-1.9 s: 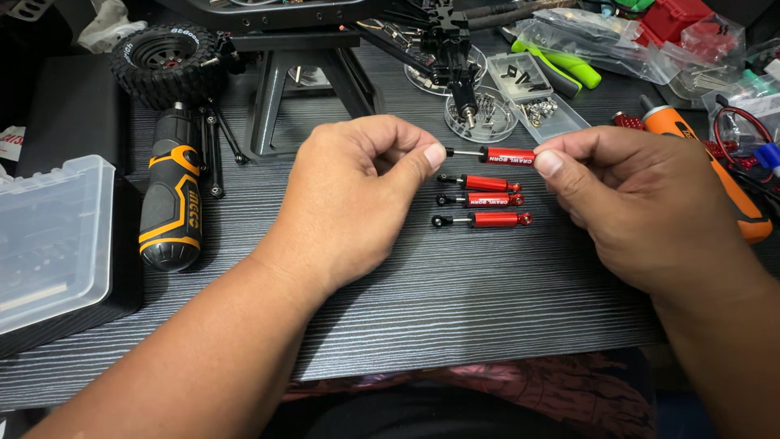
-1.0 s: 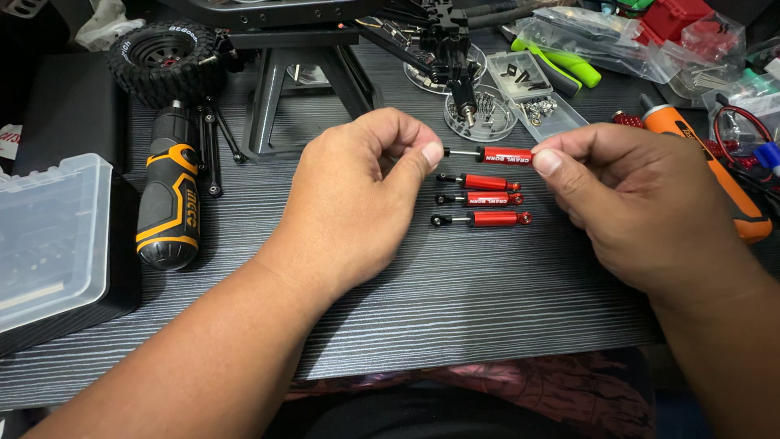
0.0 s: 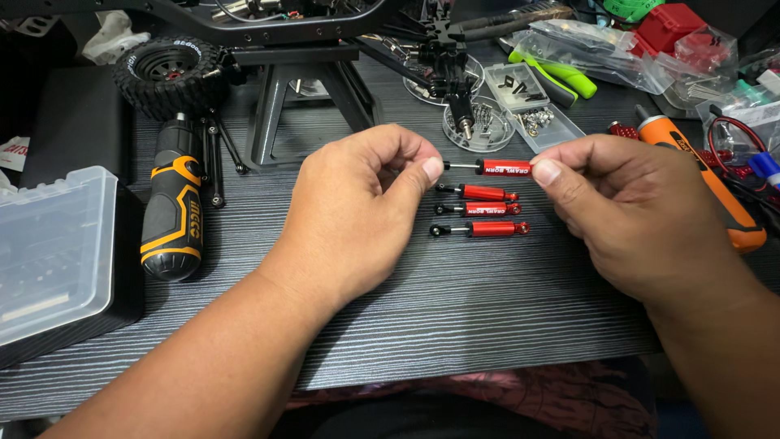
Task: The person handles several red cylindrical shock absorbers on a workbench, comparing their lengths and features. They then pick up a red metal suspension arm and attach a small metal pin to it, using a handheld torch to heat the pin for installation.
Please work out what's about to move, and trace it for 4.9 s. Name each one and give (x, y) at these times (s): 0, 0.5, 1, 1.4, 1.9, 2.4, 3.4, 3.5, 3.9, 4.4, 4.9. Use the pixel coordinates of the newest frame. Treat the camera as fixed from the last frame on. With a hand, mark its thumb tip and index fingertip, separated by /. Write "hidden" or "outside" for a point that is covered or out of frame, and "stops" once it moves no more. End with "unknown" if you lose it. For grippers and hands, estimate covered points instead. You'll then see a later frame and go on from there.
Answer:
red shock absorber: (497, 167) (492, 165) (486, 171) (484, 178) stops
red shock absorber: (483, 210) (483, 210) (483, 210) (483, 210) (483, 210) (483, 210) (483, 210) (483, 210) (483, 210) (482, 209) (496, 190)
red shock absorber: (487, 229) (487, 229) (488, 230) (498, 200) (504, 195) (494, 206) (508, 201) (502, 216) (487, 235) (486, 238) (483, 230)
left hand: (435, 162)/(433, 168) (454, 213)/(429, 204) (451, 233)/(429, 227) (453, 203)/(436, 203) (448, 212)/(431, 213) (452, 208)/(451, 200) (435, 198)/(428, 199) (429, 221)/(427, 218) (440, 206)/(420, 202) (443, 204)/(437, 202) (452, 187)/(441, 187)
right hand: (541, 172)/(532, 172) (533, 167)/(535, 171) (528, 183)/(532, 171) (528, 217)/(527, 198) (542, 204)/(532, 200) (530, 218)/(522, 212) (550, 209)/(544, 209) (541, 225)/(538, 221) (528, 247)/(522, 231) (514, 256)/(513, 231) (517, 216)/(524, 190)

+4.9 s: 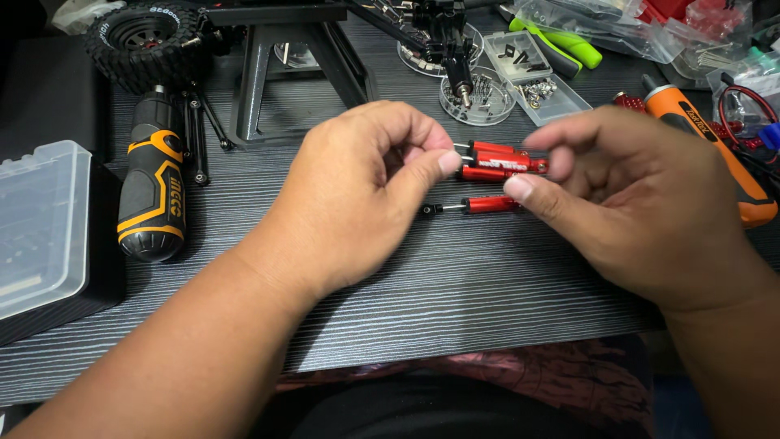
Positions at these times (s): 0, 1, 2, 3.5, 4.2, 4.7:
short red shock absorber: (486, 174) (486, 174) (486, 174) (486, 157) (508, 143) (496, 159)
red shock absorber: (501, 161) (509, 167) (498, 172) (482, 190) stops
left hand: (453, 158)/(441, 160) (438, 164)/(433, 168) (435, 174)/(429, 172) (460, 217)/(440, 188) (475, 183)/(439, 148) (459, 162)/(452, 149)
right hand: (522, 190)/(530, 162) (547, 175)/(539, 173) (538, 175)/(529, 170) (532, 168)/(524, 168) (552, 140)/(542, 134) (535, 167)/(524, 159)

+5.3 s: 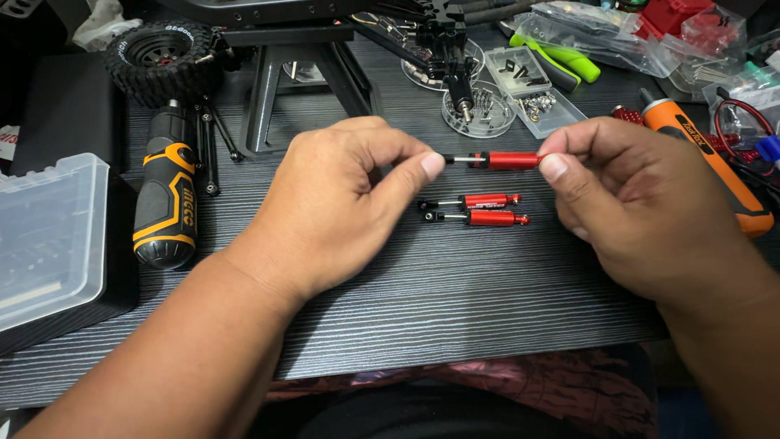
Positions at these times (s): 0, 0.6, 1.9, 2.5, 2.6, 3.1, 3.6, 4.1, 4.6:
red shock absorber: (491, 160) (491, 160) (480, 156) (484, 151) (482, 152) (488, 149) (486, 149) (487, 144) (480, 152)
short red shock absorber: (507, 160) (493, 166) (473, 176) stops
left hand: (435, 164)/(423, 163) (447, 167)/(447, 162) (431, 151)/(421, 149) (442, 139)/(438, 134) (447, 144)/(447, 138) (442, 151)/(439, 148) (449, 148)/(445, 143) (432, 135)/(426, 126) (440, 241)/(424, 195)
right hand: (551, 164)/(539, 159) (532, 176)/(520, 167) (522, 161)/(520, 171) (526, 160)/(520, 156) (523, 163)/(515, 158) (529, 155)/(519, 149) (525, 152)/(514, 148) (528, 151)/(522, 149) (527, 176)/(529, 154)

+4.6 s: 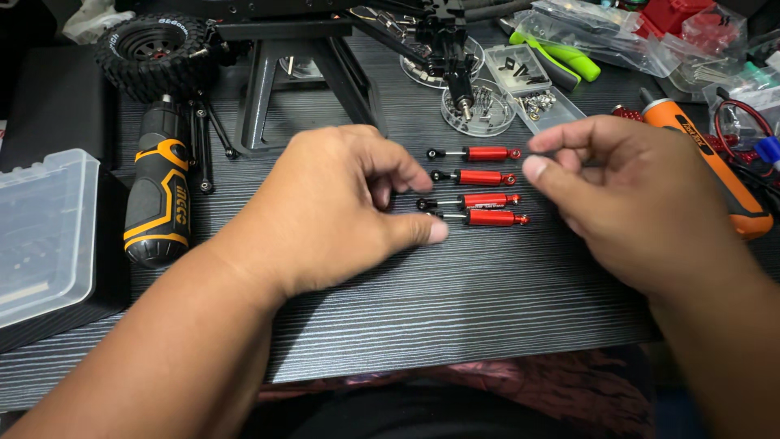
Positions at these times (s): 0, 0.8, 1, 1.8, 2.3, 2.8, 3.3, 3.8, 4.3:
red shock absorber: (480, 200) (491, 204) (483, 203) (482, 184) (503, 165) (458, 182) (465, 183) (468, 180) (446, 195)
red shock absorber: (486, 218) (480, 219) (485, 217) (480, 199) (502, 183) (459, 201) (464, 200) (467, 198) (449, 214)
left hand: (440, 238)/(423, 193) (446, 232)/(427, 202) (454, 224)/(435, 197) (451, 196)/(432, 192) (422, 91)/(445, 123) (293, 51)/(431, 101) (272, 59)/(405, 102) (272, 61)/(400, 103) (321, 60)/(428, 96)
right hand: (526, 174)/(528, 153) (491, 236)/(491, 209) (491, 235)/(485, 197) (512, 195)/(497, 180) (551, 169)/(527, 166) (505, 179)/(482, 177) (515, 181)/(492, 180) (519, 180)/(500, 179) (494, 197)/(475, 196)

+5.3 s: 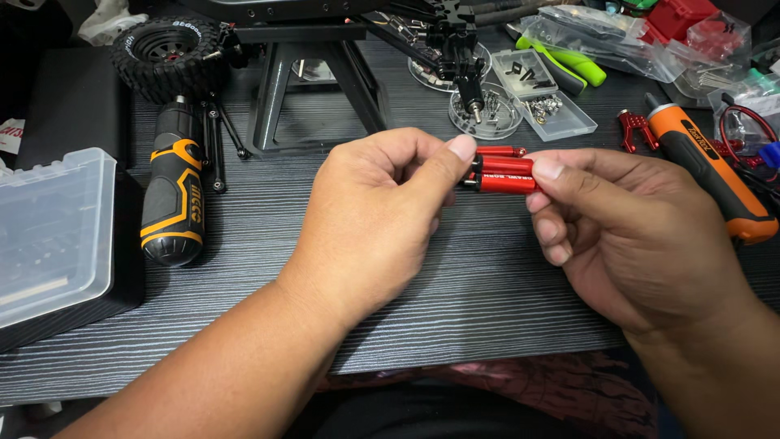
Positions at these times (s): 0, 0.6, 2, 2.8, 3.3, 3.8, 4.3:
red shock absorber: (495, 151) (495, 151) (495, 151) (494, 149) (510, 153) (504, 192) (499, 203)
red shock absorber: (503, 166) (464, 188) (372, 154) hidden hidden hidden hidden
red shock absorber: (503, 184) (462, 202) (368, 167) hidden hidden hidden hidden
left hand: (471, 145)/(467, 187) (466, 218)/(463, 185) (407, 195)/(384, 142) (438, 209)/(421, 156) (461, 182)/(436, 136) (462, 199)/(454, 200) (476, 255)/(433, 176)
right hand: (557, 163)/(531, 167) (511, 199)/(488, 182) (507, 199)/(517, 175) (526, 163)/(523, 152) (553, 174)/(547, 163) (543, 201)/(529, 196) (544, 208)/(534, 202)

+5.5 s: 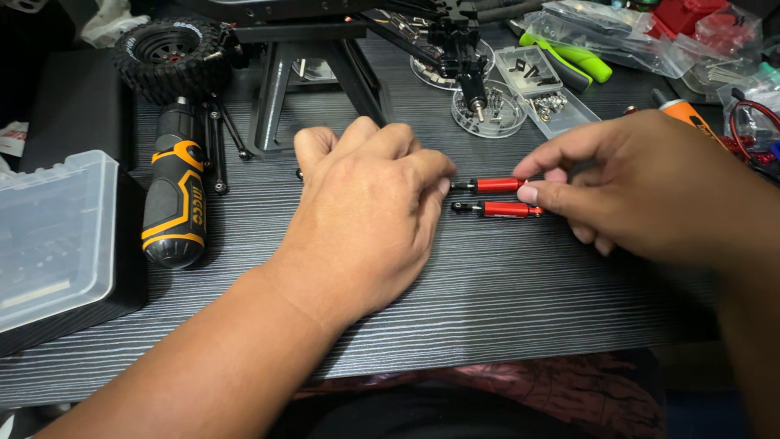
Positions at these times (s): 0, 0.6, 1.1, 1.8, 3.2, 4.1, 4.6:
red shock absorber: (502, 210) (502, 210) (502, 210) (502, 210) (494, 206) (496, 200) (502, 185)
short red shock absorber: (494, 185) (515, 169) (514, 175) (501, 175) (499, 183) stops
left hand: (441, 187)/(447, 180) (451, 178)/(447, 182) (471, 199)/(465, 197) (473, 230)/(440, 173) (413, 211)/(403, 173) (470, 219)/(451, 195) (477, 199)/(451, 196)
right hand: (522, 188)/(521, 184) (554, 169)/(544, 173) (554, 164)/(542, 168) (543, 173)/(537, 172) (527, 224)/(524, 211) (521, 216)/(522, 206) (520, 215)/(521, 191)

